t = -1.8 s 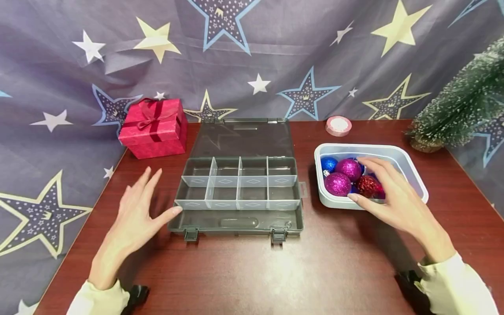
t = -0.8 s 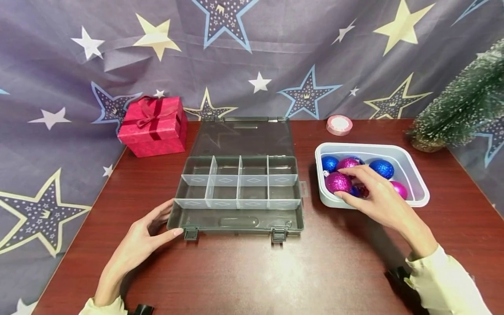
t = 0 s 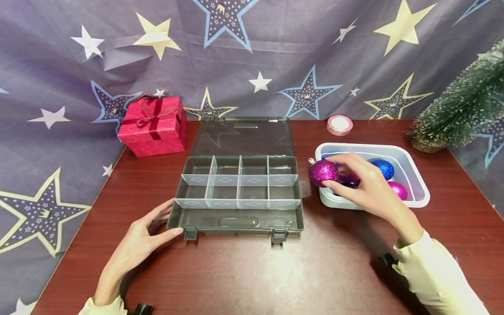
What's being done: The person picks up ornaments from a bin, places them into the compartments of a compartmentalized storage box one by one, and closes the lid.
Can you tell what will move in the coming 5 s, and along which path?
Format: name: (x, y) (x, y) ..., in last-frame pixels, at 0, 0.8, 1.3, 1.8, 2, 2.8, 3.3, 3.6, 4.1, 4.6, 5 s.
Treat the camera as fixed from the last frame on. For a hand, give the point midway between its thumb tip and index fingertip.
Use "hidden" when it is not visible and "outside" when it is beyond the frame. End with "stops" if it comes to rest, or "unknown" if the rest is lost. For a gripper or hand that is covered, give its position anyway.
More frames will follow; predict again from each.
magenta glitter ball ornament: (323, 173) (295, 162) (280, 168) stops
magenta glitter ball ornament: (351, 167) (351, 167) (351, 167) (351, 167) (351, 167) (350, 170) (349, 170) (348, 169) (338, 162) (319, 158) (300, 157)
right hand: (321, 174) (287, 160) (285, 160) (316, 163) (333, 163) (344, 170) (343, 170) (342, 168) (331, 162) (313, 158) (295, 157)

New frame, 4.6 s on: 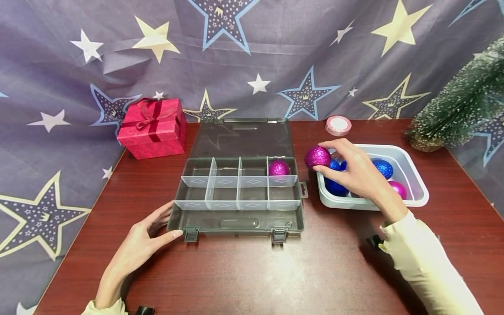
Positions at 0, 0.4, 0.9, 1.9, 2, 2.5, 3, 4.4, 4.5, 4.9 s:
magenta glitter ball ornament: (317, 158) (299, 158) (276, 160) (252, 170) stops
right hand: (312, 159) (294, 158) (270, 160) (257, 161) (259, 161) (284, 162) (330, 162) (321, 164) stops

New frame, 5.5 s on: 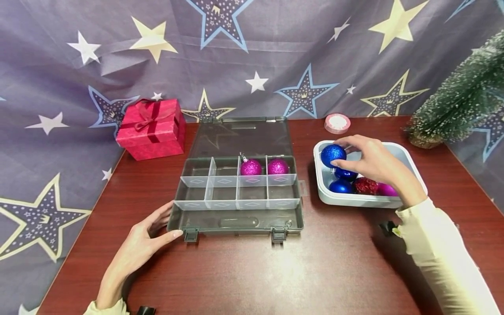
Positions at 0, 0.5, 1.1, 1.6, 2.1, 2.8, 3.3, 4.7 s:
blue glitter ball ornament: (333, 156) (322, 148) (293, 143) (265, 143) (243, 148) (227, 154) (228, 169) (228, 169)
right hand: (328, 154) (317, 146) (289, 141) (261, 142) (239, 146) (221, 153) (227, 153) (331, 156)

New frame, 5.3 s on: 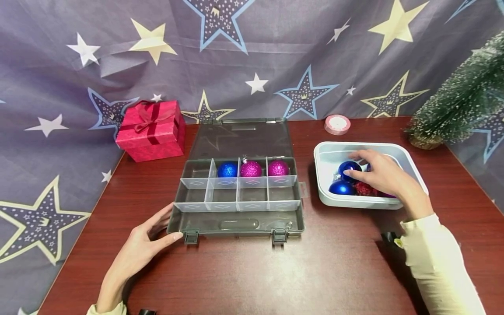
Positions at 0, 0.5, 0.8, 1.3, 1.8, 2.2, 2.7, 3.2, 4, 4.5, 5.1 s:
glossy dark blue ball ornament: (349, 171) (345, 172) (345, 165) (338, 159) (320, 156) (301, 155) (281, 155) (261, 152) (230, 156) (216, 159) (203, 161)
right hand: (340, 165) (338, 169) (339, 163) (335, 156) (316, 153) (298, 153) (277, 153) (257, 151) (225, 154) (211, 157) (198, 158)

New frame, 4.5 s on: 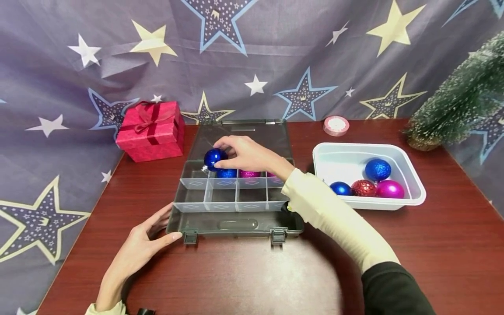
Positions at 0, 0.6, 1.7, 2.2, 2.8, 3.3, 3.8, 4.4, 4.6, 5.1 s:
glossy dark blue ball ornament: (215, 159) (202, 162) (200, 172) stops
blue glitter ball ornament: (377, 170) (377, 170) (377, 170) (377, 170) (377, 170) (377, 170) (377, 169) (361, 169) (358, 167) (346, 160)
right hand: (210, 157) (198, 158) (241, 153) (282, 154) (335, 157) (364, 159) (372, 165) (357, 165) (355, 164) (344, 160)

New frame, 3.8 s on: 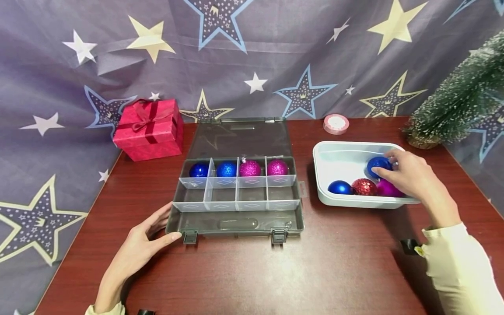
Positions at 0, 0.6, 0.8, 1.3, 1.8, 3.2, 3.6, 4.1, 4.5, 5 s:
blue glitter ball ornament: (379, 168) (362, 169) (360, 166) (347, 160) (326, 161) (283, 178) (283, 179) (284, 191) stops
right hand: (372, 164) (357, 164) (355, 163) (344, 159) (324, 159) (279, 177) (278, 178) (291, 175) (316, 170) (334, 174)

